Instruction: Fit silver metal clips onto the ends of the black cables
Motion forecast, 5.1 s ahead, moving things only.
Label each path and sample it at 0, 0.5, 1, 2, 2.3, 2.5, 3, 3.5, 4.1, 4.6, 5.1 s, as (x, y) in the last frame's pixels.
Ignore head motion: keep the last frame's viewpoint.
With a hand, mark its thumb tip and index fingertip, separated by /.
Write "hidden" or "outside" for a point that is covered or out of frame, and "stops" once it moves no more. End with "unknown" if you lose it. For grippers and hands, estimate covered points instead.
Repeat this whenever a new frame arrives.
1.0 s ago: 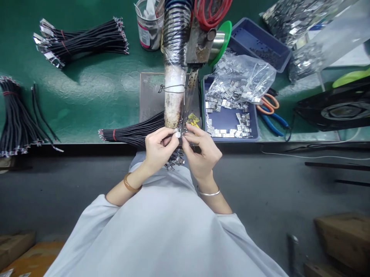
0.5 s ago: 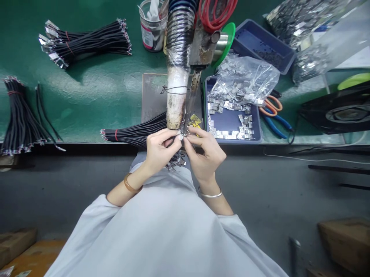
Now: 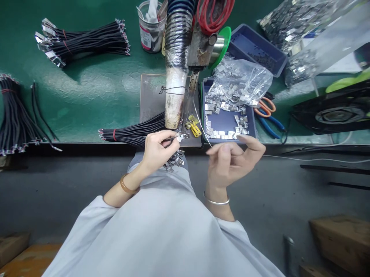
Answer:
silver metal clip: (184, 136) (183, 137) (184, 137) (181, 142) (183, 138) (183, 137) (182, 135) (183, 136) (183, 137) (184, 151) hidden
thin silver solder wire: (200, 125) (192, 113) (193, 126) (191, 131) (200, 129) (192, 118) (190, 119) (189, 120) (191, 118) (209, 76) (209, 76)
left hand: (176, 138)/(180, 141) (177, 136)/(183, 138) (177, 140)/(183, 141) (178, 143)/(178, 148) (178, 139)/(180, 143) (180, 138)/(180, 141) (180, 134)/(180, 139) (179, 136)/(181, 140) (178, 139)/(181, 142) (174, 138)/(173, 142) (173, 140)/(171, 142)
right hand: (224, 145)/(227, 139) (185, 138)/(185, 142) (189, 142)/(190, 145) (185, 140)/(183, 145) (213, 143)/(214, 141) (186, 142)/(186, 145) (184, 138)/(182, 141) (184, 138)/(183, 142) (187, 140)/(185, 145) (230, 123)/(232, 125) (220, 116)/(225, 118)

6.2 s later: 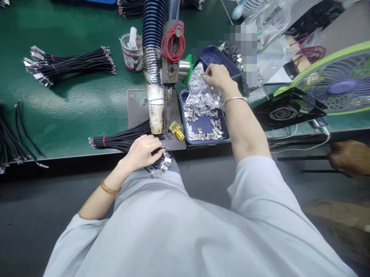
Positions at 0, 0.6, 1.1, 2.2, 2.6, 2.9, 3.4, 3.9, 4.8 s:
clear plastic bag of metal clips: (202, 91) (219, 79) (207, 90) stops
silver metal clip: hidden hidden hidden (205, 129) (178, 142) (173, 141) (168, 144) (165, 143) (175, 146)
thin silver solder wire: (181, 91) (181, 91) (181, 91) (181, 91) (175, 131) (174, 128) (174, 133) (174, 130) (174, 126)
right hand: (204, 75)/(207, 75) (233, 47)/(243, 48) (204, 71)/(211, 69) (204, 130)/(208, 133) (180, 144)/(181, 148) (176, 144)/(174, 147) (174, 146)/(172, 148) (167, 150)/(166, 151) (179, 146)/(181, 150)

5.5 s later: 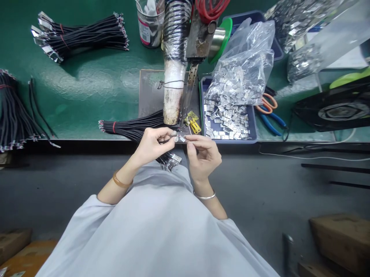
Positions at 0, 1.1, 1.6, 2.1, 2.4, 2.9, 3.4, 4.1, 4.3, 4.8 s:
silver metal clip: (182, 138) (182, 137) (181, 139) (189, 134) (182, 135) (181, 135) (182, 132) stops
left hand: (175, 139)/(174, 142) (176, 142)/(175, 144) (176, 140)/(176, 142) (178, 139)/(175, 139) (178, 139)/(176, 140) (178, 140)/(176, 143) (179, 136)/(177, 140) (178, 131)/(179, 136) (178, 132)/(179, 135) (177, 134)/(179, 135)
right hand: (188, 142)/(188, 144) (189, 142)/(190, 144) (184, 145)/(187, 147) (199, 138)/(198, 142) (189, 142)/(191, 143) (190, 138)/(191, 141) (185, 138)/(186, 141) (184, 134)/(182, 139) (183, 134)/(181, 138) (184, 138)/(183, 143)

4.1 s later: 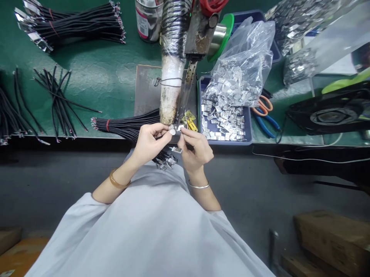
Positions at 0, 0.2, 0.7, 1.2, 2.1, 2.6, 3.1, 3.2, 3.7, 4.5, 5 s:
silver metal clip: (179, 129) (180, 129) (180, 131) (178, 131) (179, 132) (180, 133) (178, 132) (178, 132) (178, 132) (179, 133) (180, 139)
thin silver solder wire: hidden hidden hidden hidden hidden (193, 119) (188, 114) (188, 114) (187, 117) (185, 120) (185, 122)
left hand: (174, 132)/(175, 136) (174, 132)/(175, 135) (173, 134)/(175, 135) (173, 133)/(176, 136) (173, 134)/(174, 137) (173, 136)/(173, 139) (174, 132)/(174, 137) (174, 132)/(175, 137) (173, 135)/(176, 139) (173, 135)/(176, 140) (174, 140)/(178, 143)
right hand: (180, 135)/(178, 139) (179, 134)/(177, 138) (180, 138)/(179, 144) (178, 134)/(176, 136) (179, 136)/(179, 140) (212, 143)/(218, 136) (180, 136)/(179, 141) (180, 136)/(180, 140) (181, 138)/(181, 143) (180, 137)/(179, 143) (185, 132)/(186, 137)

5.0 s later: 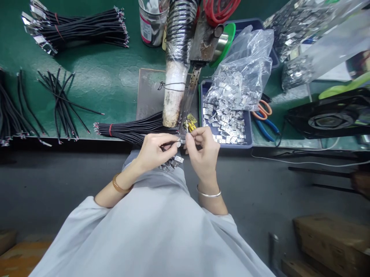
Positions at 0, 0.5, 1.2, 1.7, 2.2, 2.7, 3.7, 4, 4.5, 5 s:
silver metal clip: (182, 142) (182, 142) (181, 135) (180, 134) (181, 135) (182, 134) (181, 146) hidden hidden hidden
silver metal clip: hidden hidden hidden hidden hidden hidden hidden hidden (214, 125) (191, 136)
thin silver solder wire: (187, 125) (188, 129) hidden hidden hidden hidden (201, 96) (204, 88) (209, 75) (189, 123)
left hand: (177, 143)/(181, 145) (176, 144)/(177, 147) (174, 136)/(177, 142) (174, 134)/(178, 139) (173, 137)/(178, 140) (174, 135)/(177, 140) (166, 125)/(162, 133) (165, 136)/(167, 136) (166, 134)/(169, 137) (173, 138)/(174, 141)
right hand: (187, 135)/(189, 140) (187, 138)/(189, 142) (182, 139)/(178, 142) (182, 137)/(180, 140) (182, 140)/(182, 146) (183, 140)/(183, 146) (213, 114)/(207, 118) (253, 137)/(258, 123) (216, 128)/(219, 130) (194, 138)/(192, 143)

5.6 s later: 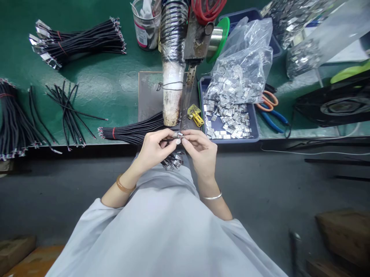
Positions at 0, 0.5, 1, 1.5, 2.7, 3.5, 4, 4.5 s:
silver metal clip: (180, 135) (179, 135) (184, 135) (185, 132) (182, 132) (183, 133) (185, 135) (184, 142)
thin silver solder wire: hidden hidden (194, 113) (193, 113) hidden (189, 115) (200, 120) (195, 97)
right hand: (181, 139)/(180, 139) (180, 140)/(178, 143) (190, 141)/(188, 143) (184, 141)/(183, 147) (184, 136)/(182, 139) (183, 137)/(183, 141) (218, 134)/(222, 131) (187, 133)/(190, 139)

